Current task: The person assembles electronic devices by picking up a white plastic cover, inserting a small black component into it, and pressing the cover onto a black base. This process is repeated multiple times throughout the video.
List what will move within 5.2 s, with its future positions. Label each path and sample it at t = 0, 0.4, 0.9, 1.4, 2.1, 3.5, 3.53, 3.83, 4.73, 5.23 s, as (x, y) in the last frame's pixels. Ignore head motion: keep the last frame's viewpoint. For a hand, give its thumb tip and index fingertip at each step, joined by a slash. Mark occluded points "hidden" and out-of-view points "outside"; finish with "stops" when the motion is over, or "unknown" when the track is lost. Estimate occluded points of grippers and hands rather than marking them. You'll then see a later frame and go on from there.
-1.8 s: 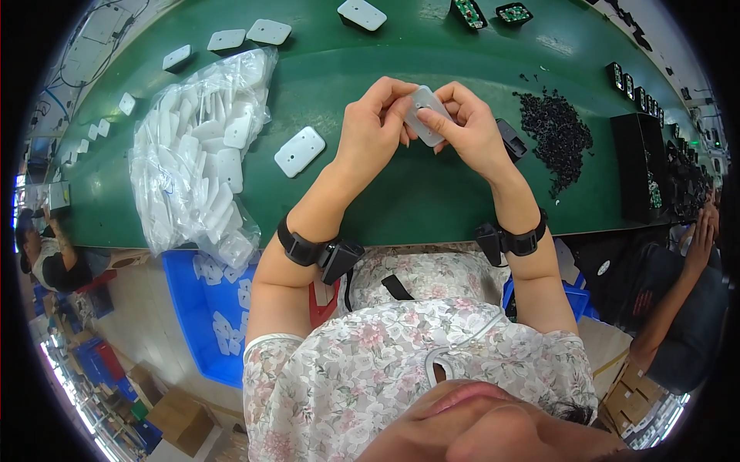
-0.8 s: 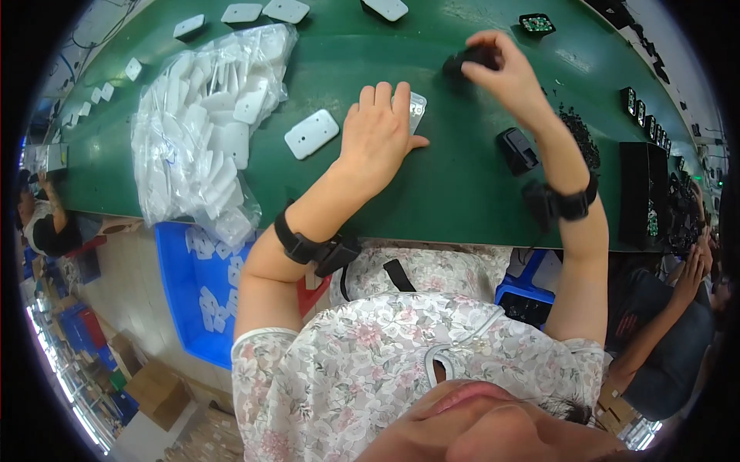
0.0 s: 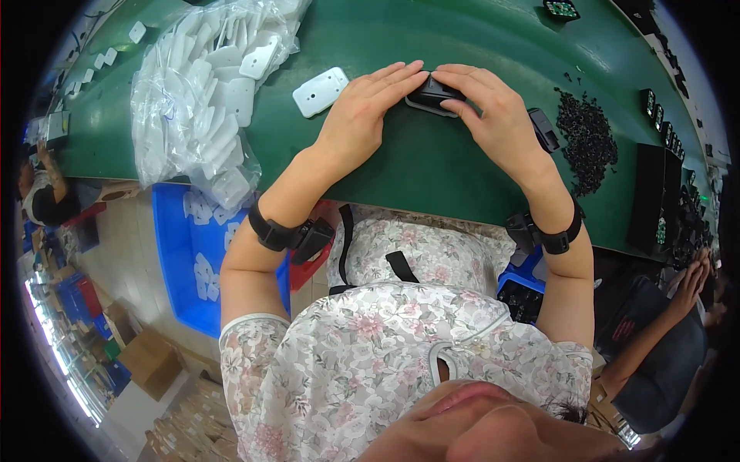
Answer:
white plastic cover: hidden hidden (445, 67) (465, 26) (473, 53) (450, 6) (450, 6) (450, 6) hidden hidden
white plastic cover: outside outside outside outside (378, 55) (444, 127) (444, 126) (448, 132) (413, 171) (422, 160)
black base with circuit board: (434, 96) (421, 98) (438, 53) hidden hidden hidden hidden hidden hidden hidden
black base with circuit board: hidden hidden hidden hidden hidden hidden hidden (443, 118) (410, 146) (442, 90)
black base with circuit board: (542, 131) (542, 131) (542, 131) (542, 131) (542, 131) (542, 131) (542, 131) (542, 131) (542, 131) (519, 137)
left hand: (383, 100)/(421, 72) (379, 115)/(419, 87) (425, 79)/(414, 72) (414, 38)/(415, 37) (373, 46)/(367, 36) (418, 119)/(423, 94) (419, 120)/(424, 94) (413, 137)/(430, 95) (408, 172)/(409, 110) (397, 154)/(421, 134)
right hand: (449, 101)/(442, 73) (445, 115)/(431, 89) (459, 64)/(453, 44) (466, 34)/(470, 17) (469, 45)/(479, 38) (430, 127)/(432, 109) (430, 128)/(433, 107) (439, 133)/(443, 92) (422, 158)/(422, 126) (458, 94)/(446, 69)

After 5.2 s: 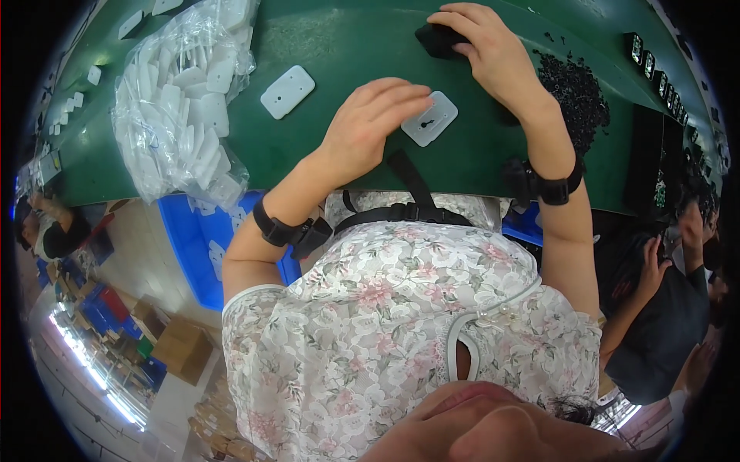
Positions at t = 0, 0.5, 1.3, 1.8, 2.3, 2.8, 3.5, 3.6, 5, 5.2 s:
white plastic cover: (429, 118) (434, 135) hidden hidden (461, 85) (433, 33) (449, 103) (446, 110) (414, 164) (414, 164)
black base with circuit board: (511, 100) (511, 98) (451, 113) (443, 113) (445, 64) (446, 73) (449, 88) (433, 119) (511, 68) (511, 68)
left hand: (400, 114)/(425, 90) (405, 128)/(447, 114) (399, 118)/(441, 98) (409, 132)/(436, 101) (435, 89)/(430, 81) (416, 46)/(414, 25) (414, 102)/(436, 65) (406, 124)/(448, 106) outside (493, 38)/(546, 18)
right hand: (461, 40)/(443, 14) (534, 95)/(538, 74) (471, 131)/(461, 105) (466, 131)/(454, 102) (466, 86)/(466, 50) (472, 28)/(450, 8) (472, 106)/(472, 56) (457, 129)/(455, 91) (516, 104)/(523, 77) (577, 88)/(556, 64)

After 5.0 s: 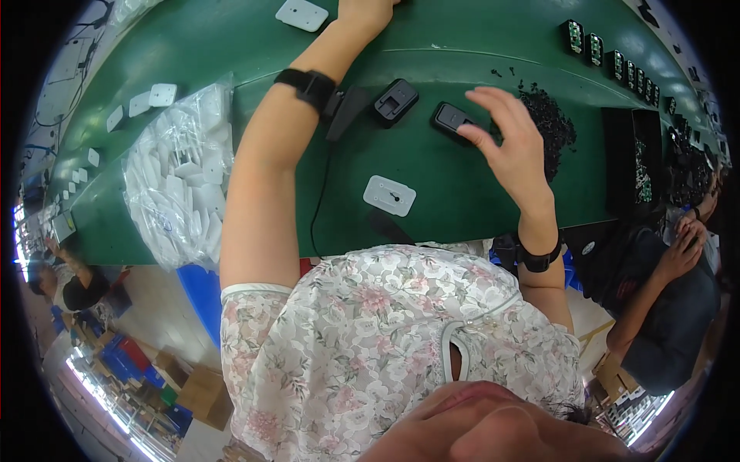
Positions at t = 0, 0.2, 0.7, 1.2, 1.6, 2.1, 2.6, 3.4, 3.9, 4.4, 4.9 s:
white plastic cover: (390, 195) (390, 195) (398, 164) (396, 152) (399, 153) (383, 156) (389, 151) (401, 141) (379, 11) outside outside
black base with circuit board: hidden (477, 76) (465, 159) (455, 132) (453, 135) (404, 152) (396, 157) (393, 117) hidden hidden hidden
left hand: outside (440, 69)/(480, 39) (381, 180)/(395, 140) (382, 165)/(379, 131) (381, 167)/(381, 136) (358, 165)/(369, 133) (366, 177)/(385, 147) (392, 146)/(383, 127) (365, 20)/(365, 13) outside/(334, 8) (269, 120)/(254, 106)
right hand: (475, 122)/(478, 96) (525, 96)/(505, 77) (466, 167)/(470, 143) (464, 148)/(464, 123) (449, 147)/(444, 125) (422, 167)/(406, 140) (415, 170)/(397, 146) (410, 137)/(404, 97) (462, 72)/(463, 40) (519, 127)/(529, 110) (526, 113)/(530, 111)

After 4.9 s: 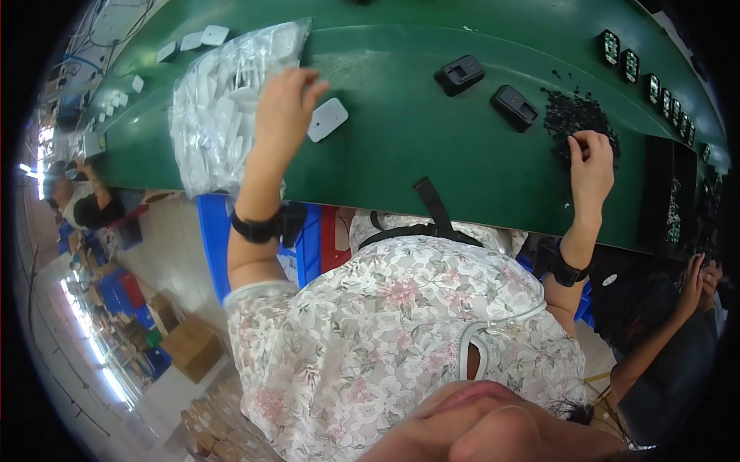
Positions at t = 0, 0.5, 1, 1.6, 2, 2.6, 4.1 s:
white plastic cover: (326, 119) (353, 94) (520, 126) (500, 124) (499, 124) (505, 120) (437, 97)
small black component: hidden hidden hidden (488, 125) (481, 123) (477, 126) (440, 112)
left hand: (329, 87)/(317, 71) (345, 112)/(350, 89) (489, 130)/(496, 124) (479, 131)/(485, 114) (473, 132)/(477, 120) (476, 132)/(476, 125) (431, 110)/(436, 114)
right hand: (576, 137)/(580, 136) (567, 134)/(564, 124) (515, 131)/(519, 103) (500, 135)/(504, 130) (495, 133)/(501, 130) (487, 126)/(490, 129) (453, 123)/(455, 108)

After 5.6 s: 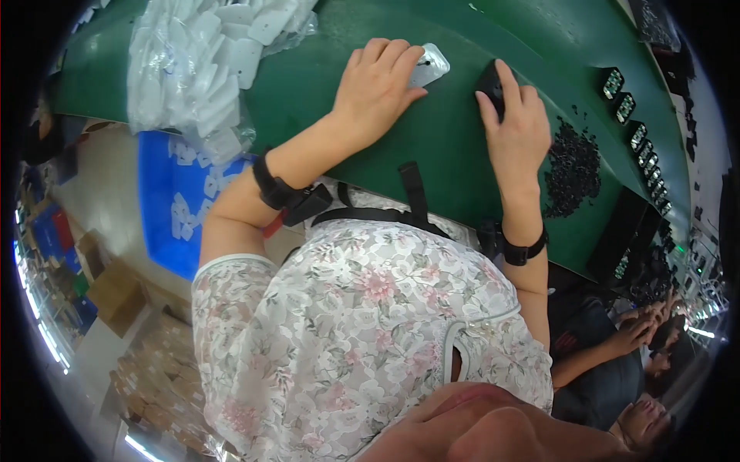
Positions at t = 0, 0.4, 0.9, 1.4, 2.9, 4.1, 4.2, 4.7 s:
white plastic cover: (425, 65) (432, 80) (437, 74) (442, 67) outside stops
white plastic cover: hidden hidden hidden hidden (250, 13) (498, 105) stops
black base with circuit board: (493, 88) (458, 79) (432, 85) (443, 52) outside stops
left hand: (418, 92)/(423, 53) (405, 84)/(429, 50) (389, 97)/(426, 70) (421, 77)/(421, 44) (238, 28)/(245, 11) (484, 110)/(502, 106) (484, 109)/(503, 107) (478, 113)/(482, 101)
right hand: (484, 95)/(498, 67) (474, 93)/(478, 67) (446, 99)/(438, 71) (465, 68)/(467, 39) (596, 84)/(605, 75) (507, 119)/(512, 108) (507, 118)/(512, 109) (498, 117)/(503, 119)

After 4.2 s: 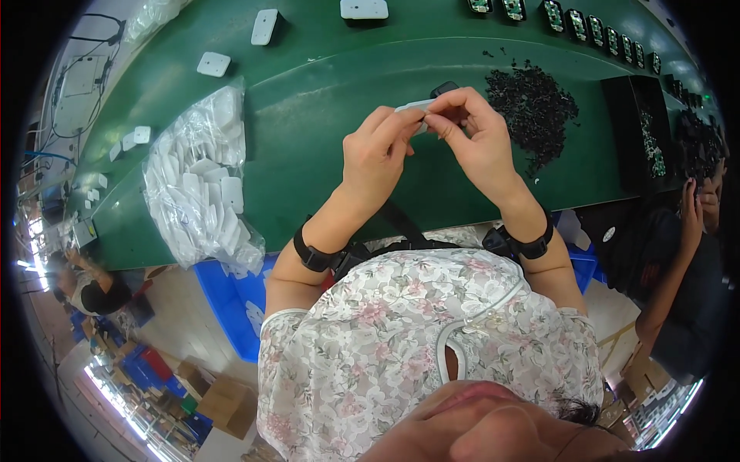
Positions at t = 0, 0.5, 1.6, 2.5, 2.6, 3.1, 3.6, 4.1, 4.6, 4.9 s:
white plastic cover: (415, 113) (420, 118) (397, 126) (375, 111) (377, 109) (385, 100) (395, 89) (406, 77) outside outside
black base with circuit board: (480, 5) (480, 5) (480, 5) (419, 91) (417, 88) (366, 113) (375, 114) (382, 53) hidden hidden
small black component: hidden (412, 120) (388, 120) (379, 110) (380, 110) hidden hidden hidden hidden hidden
left hand: (410, 124)/(420, 111) (409, 131)/(408, 117) (365, 113)/(378, 115) (357, 129)/(354, 98) (357, 126)/(358, 94) (336, 133)/(350, 100) (357, 135)/(366, 102) (385, 95)/(390, 82) (273, 164)/(262, 150) (225, 193)/(218, 183)
right hand: (430, 118)/(430, 107) (424, 123)/(429, 120) (416, 103)/(427, 91) (432, 100)/(425, 74) (430, 98)/(419, 74) (381, 122)/(368, 98) (397, 121)/(379, 94) (393, 79)/(391, 44) outside outside

